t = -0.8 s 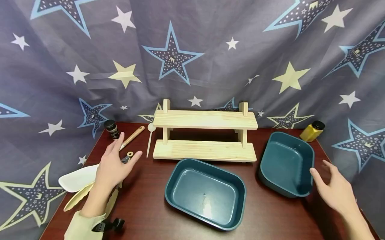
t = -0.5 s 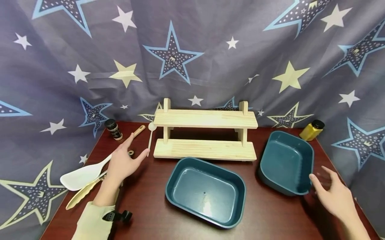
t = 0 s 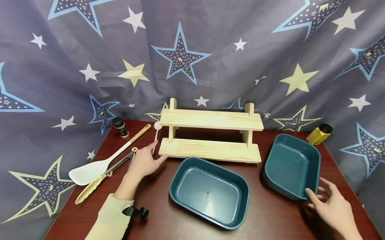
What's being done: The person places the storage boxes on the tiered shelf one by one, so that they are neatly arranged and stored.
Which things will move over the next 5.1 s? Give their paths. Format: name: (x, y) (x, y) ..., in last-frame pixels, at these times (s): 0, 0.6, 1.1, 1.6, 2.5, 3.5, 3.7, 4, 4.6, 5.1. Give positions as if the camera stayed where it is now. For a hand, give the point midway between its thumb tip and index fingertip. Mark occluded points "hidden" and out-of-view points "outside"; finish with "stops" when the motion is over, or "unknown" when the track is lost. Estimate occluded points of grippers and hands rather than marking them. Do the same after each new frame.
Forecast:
teal plastic storage box: (292, 167) (292, 167) (295, 169) (305, 163) (269, 127) (232, 118) (228, 118) (220, 119) (214, 118) (213, 116)
left hand: (158, 146) (164, 144) (164, 144) (163, 144) (166, 144) stops
right hand: (308, 182) (310, 180) (319, 182) (331, 172) (299, 127) (257, 108) (250, 108) (243, 109) (237, 109) (235, 105)

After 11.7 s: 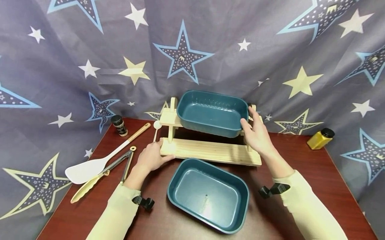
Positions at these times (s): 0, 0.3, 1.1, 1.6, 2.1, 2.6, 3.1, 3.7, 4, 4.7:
right hand: (241, 113) (238, 116) (238, 115) (237, 115) (237, 115) (240, 116) (249, 134) (243, 169) (239, 177) (235, 183)

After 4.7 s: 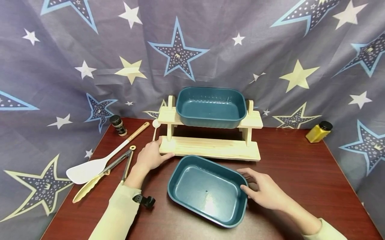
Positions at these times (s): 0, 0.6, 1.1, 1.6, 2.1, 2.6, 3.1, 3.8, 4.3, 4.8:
teal plastic storage box: (208, 191) (207, 192) (212, 186) (217, 160) (213, 157) (208, 153) (209, 148) stops
right hand: (233, 178) (233, 176) (237, 168) (243, 148) (237, 144) (233, 140) (234, 135) (235, 135) (235, 140) (235, 140)

